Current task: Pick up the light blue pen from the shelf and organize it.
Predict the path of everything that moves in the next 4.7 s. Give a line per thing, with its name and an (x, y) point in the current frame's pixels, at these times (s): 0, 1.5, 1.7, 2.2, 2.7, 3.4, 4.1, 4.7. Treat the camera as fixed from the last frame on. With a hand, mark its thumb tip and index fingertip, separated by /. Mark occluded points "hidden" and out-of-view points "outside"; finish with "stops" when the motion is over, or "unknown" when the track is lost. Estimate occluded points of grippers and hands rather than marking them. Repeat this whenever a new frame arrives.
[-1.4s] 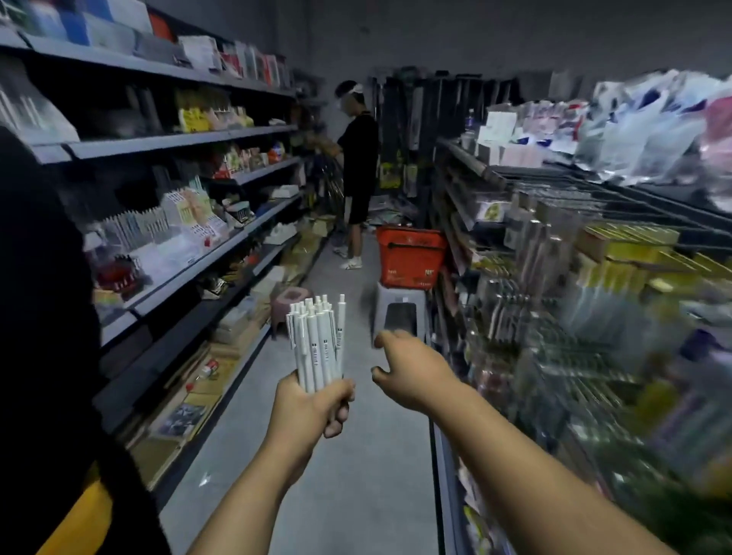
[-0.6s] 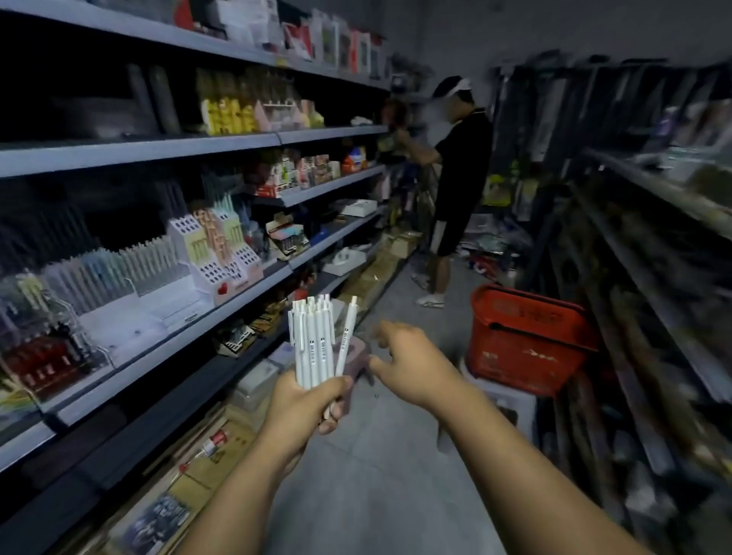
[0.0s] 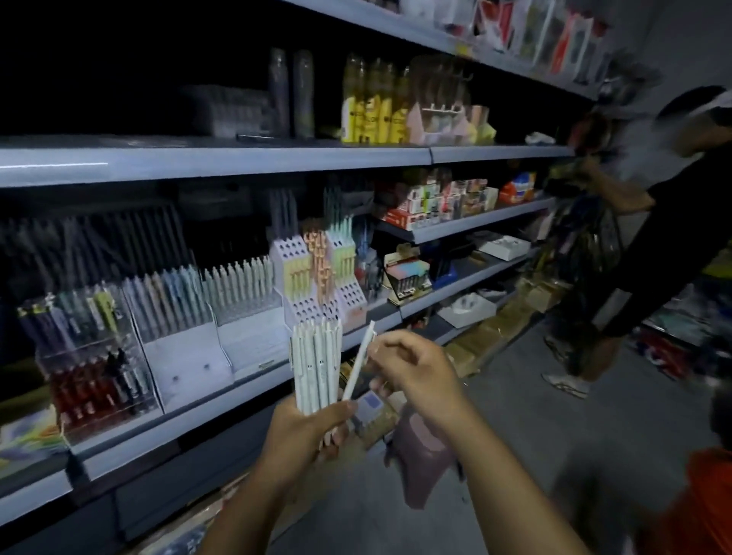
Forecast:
bunch of white pens: (316, 366) (174, 316) (175, 309) (178, 296) (188, 288) (169, 306) (171, 309) (183, 304)
white click pen: (359, 359) (221, 285) (220, 283) hidden hidden hidden hidden hidden
white click pen: hidden (199, 304) (200, 298) (202, 285) (213, 284) (234, 272) (225, 285) hidden
white click pen: hidden hidden hidden hidden hidden (182, 299) (186, 299) (198, 295)
left hand: (354, 403)/(342, 402) (206, 326)/(200, 333) (207, 320)/(200, 325) (209, 306)/(205, 310) (219, 299)/(219, 295) (200, 313)/(203, 321) (203, 315)/(205, 321) (214, 311)/(214, 316)
right hand: (372, 349)/(369, 353) (225, 276)/(231, 281) (221, 283)/(226, 286) (217, 290)/(220, 293) (209, 265)/(215, 277) (241, 261)/(239, 265) (226, 277)/(232, 285) (227, 293)/(233, 299)

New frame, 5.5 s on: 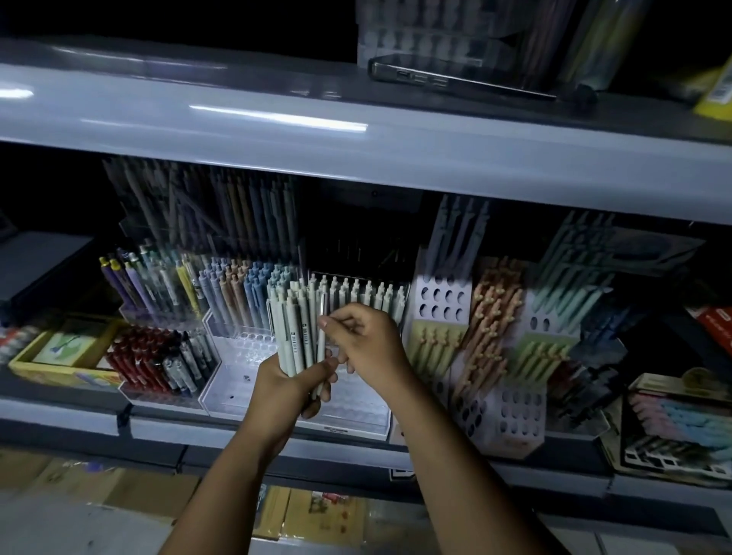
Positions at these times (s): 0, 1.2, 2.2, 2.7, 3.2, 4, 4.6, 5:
bunch of white pens: (294, 332) (265, 333) (253, 332) (262, 332) (270, 338) (248, 341) stops
white click pen: (323, 326) (349, 300) hidden hidden hidden hidden hidden hidden
white click pen: hidden hidden (293, 322) (301, 324) (310, 336) (344, 312) (341, 312) hidden
left hand: (332, 359)/(330, 367) (297, 359)/(292, 364) (284, 350)/(292, 372) (292, 354)/(295, 367) (304, 360)/(294, 368) (284, 364)/(284, 372) (275, 357)/(287, 379) (281, 355)/(295, 376)
right hand: (322, 319)/(326, 327) (363, 289)/(360, 299) (335, 306)/(340, 316) (320, 308)/(320, 328) (309, 322)/(320, 334) (358, 298)/(355, 308) (349, 311)/(349, 323) (347, 310)/(348, 319)

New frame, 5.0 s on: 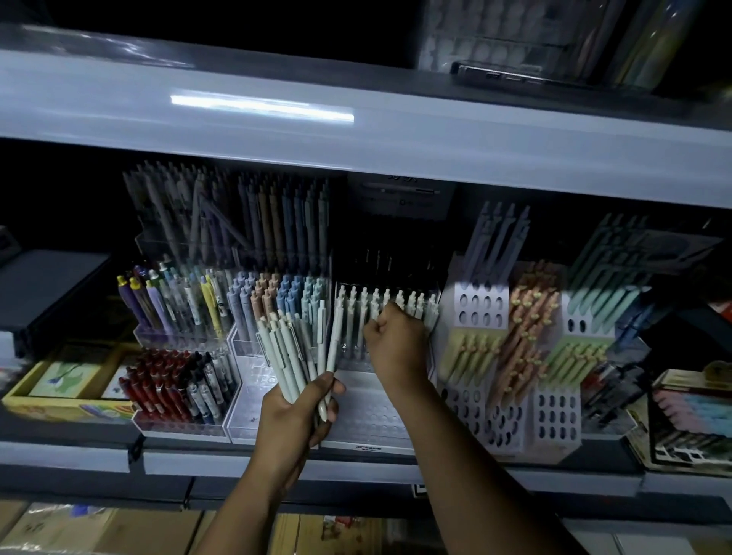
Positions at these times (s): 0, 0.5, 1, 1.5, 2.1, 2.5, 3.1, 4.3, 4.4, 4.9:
bunch of white pens: (288, 358) (297, 358) (303, 356) (302, 358) (296, 358) (304, 360) (326, 360) (318, 366) stops
white click pen: (335, 338) (344, 337) (366, 343) (401, 324) hidden hidden hidden hidden hidden hidden
white click pen: hidden hidden hidden (335, 344) (334, 343) (343, 345) (369, 353) (400, 320) (400, 319) (392, 318)
left hand: (326, 372)/(340, 394) (334, 373)/(345, 391) (338, 371)/(352, 378) (337, 371)/(349, 374) (334, 374)/(344, 380) (339, 378)/(344, 385) (359, 385)/(351, 393) (347, 384)/(349, 387) stops
right hand: (380, 322)/(381, 331) (364, 326)/(363, 341) (380, 325)/(380, 329) (411, 317)/(410, 327) (392, 329)/(394, 342) (385, 342)/(393, 343) (378, 332)/(380, 341) (407, 319)/(410, 327) (407, 319)/(409, 327) (401, 324)/(404, 322)

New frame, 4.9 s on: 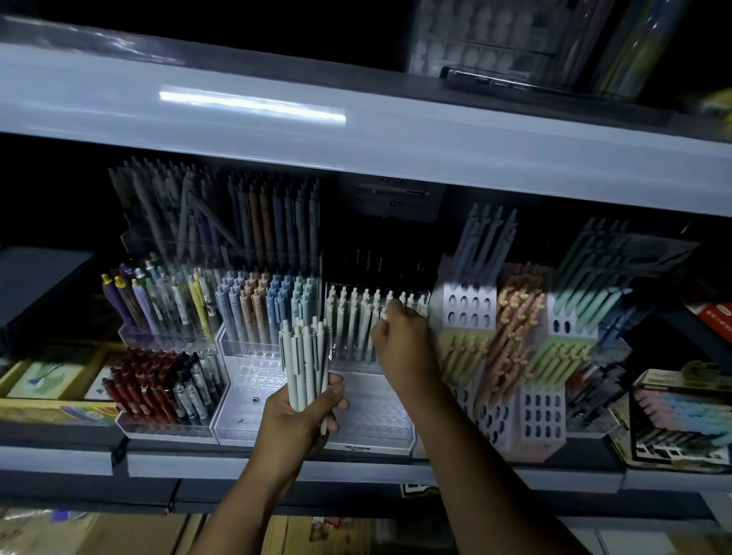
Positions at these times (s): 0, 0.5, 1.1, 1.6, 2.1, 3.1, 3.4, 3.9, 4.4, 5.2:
bunch of white pens: (304, 365) (306, 364) (318, 362) (321, 365) (317, 363) (313, 361) (314, 363) stops
white click pen: hidden hidden (346, 357) (366, 349) (407, 323) (399, 323) (395, 324) hidden hidden hidden
white click pen: hidden hidden hidden (340, 354) (333, 358) (331, 353) (331, 356) (338, 355) (349, 357) (410, 318)
left hand: (335, 384)/(338, 385) (337, 384)/(339, 384) (349, 386)/(345, 386) (348, 386)/(349, 394) (342, 386)/(342, 387) (340, 384)/(340, 381) (342, 383)/(341, 383) (346, 385)/(347, 387) (356, 389)/(363, 399) (348, 382)/(354, 377)
right hand: (391, 324)/(393, 322) (395, 320)/(399, 325) (355, 325)/(358, 330) (388, 313)/(387, 316) (424, 290)/(421, 303) (404, 312)/(408, 318) (396, 309)/(402, 318) (375, 327)/(372, 337) (363, 331)/(363, 336) (433, 284)/(433, 289)

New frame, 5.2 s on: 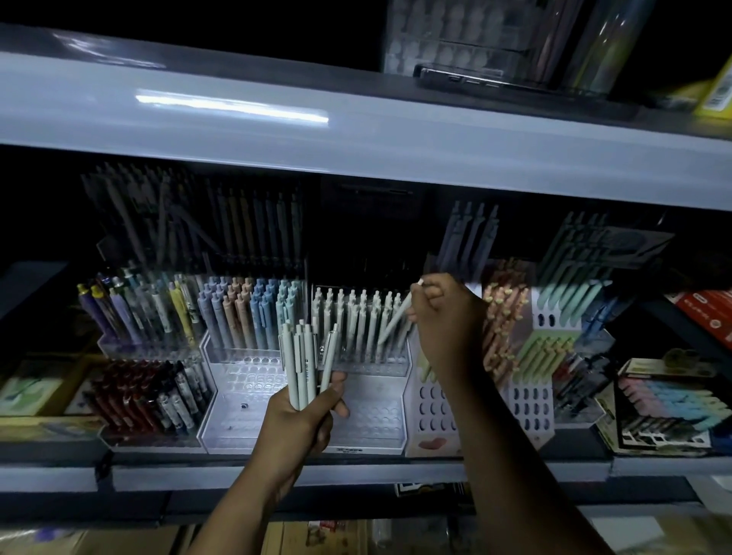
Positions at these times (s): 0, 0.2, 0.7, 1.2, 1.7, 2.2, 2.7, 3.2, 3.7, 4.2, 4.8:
bunch of white pens: (307, 366) (306, 368) (302, 369) (305, 367) (308, 365) (310, 371) (302, 369) (306, 367) (309, 368) (307, 367) (289, 365)
white click pen: (329, 359) (331, 360) (327, 361) (330, 359) (333, 358) (344, 372) (403, 330) (408, 327) hidden hidden hidden
left hand: (336, 384)/(342, 379) (336, 386)/(342, 378) (333, 387)/(338, 378) (335, 384)/(340, 375) (338, 383)/(343, 377) (346, 393)/(344, 407) (335, 390)/(340, 385) (342, 390)/(336, 395) (341, 391)/(336, 395) (340, 391)/(335, 393) (318, 377)/(316, 406)
right hand: (418, 283)/(418, 288) (413, 294)/(415, 297) (416, 299)/(419, 304) (404, 316)/(407, 299) (380, 318)/(389, 316) (351, 341)/(351, 345) (429, 299)/(428, 297) (419, 306)/(417, 312) (430, 317)/(416, 323) (425, 318)/(415, 318) (329, 337)/(327, 345)

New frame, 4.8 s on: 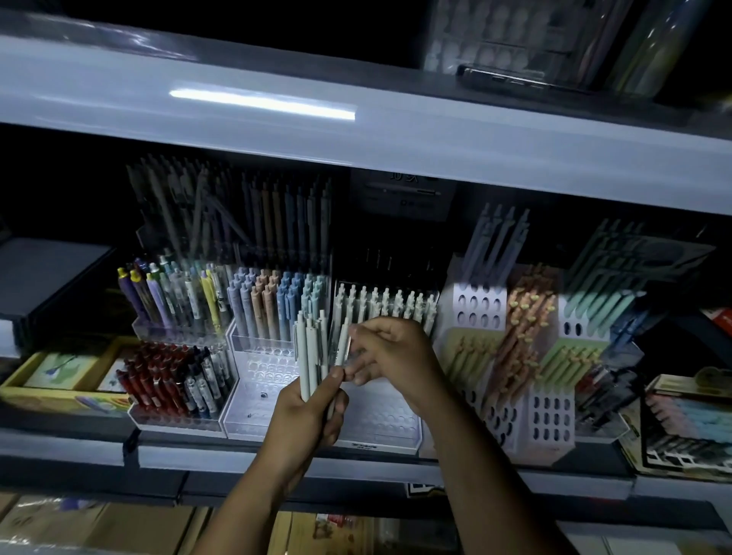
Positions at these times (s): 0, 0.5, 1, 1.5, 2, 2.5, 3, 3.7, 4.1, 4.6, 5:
bunch of white pens: (312, 357) (278, 365) (265, 371) (262, 370) (262, 369) (299, 370) (282, 366) (280, 361) (285, 363) (286, 361) (296, 353)
white click pen: (342, 348) (345, 336) (347, 326) (335, 315) hidden hidden hidden hidden hidden hidden hidden
white click pen: hidden hidden hidden hidden (281, 354) (317, 364) (368, 315) (356, 327) (355, 336) hidden hidden
left hand: (340, 370)/(336, 398) (302, 378)/(319, 384) (291, 384)/(300, 389) (288, 386)/(302, 383) (294, 381)/(314, 378) (326, 393)/(334, 396) (312, 375)/(331, 379) (309, 375)/(327, 379) (313, 377)/(330, 380) (315, 378)/(332, 378) (317, 365)/(347, 370)
right hand: (353, 332)/(350, 340) (376, 306)/(374, 311) (360, 306)/(363, 319) (341, 315)/(345, 322) (327, 325)/(333, 336) (325, 353)/(324, 354) (387, 302)/(386, 306) (365, 302)/(371, 314) (361, 322)/(365, 332) (352, 328)/(357, 339) (333, 323)/(328, 331)

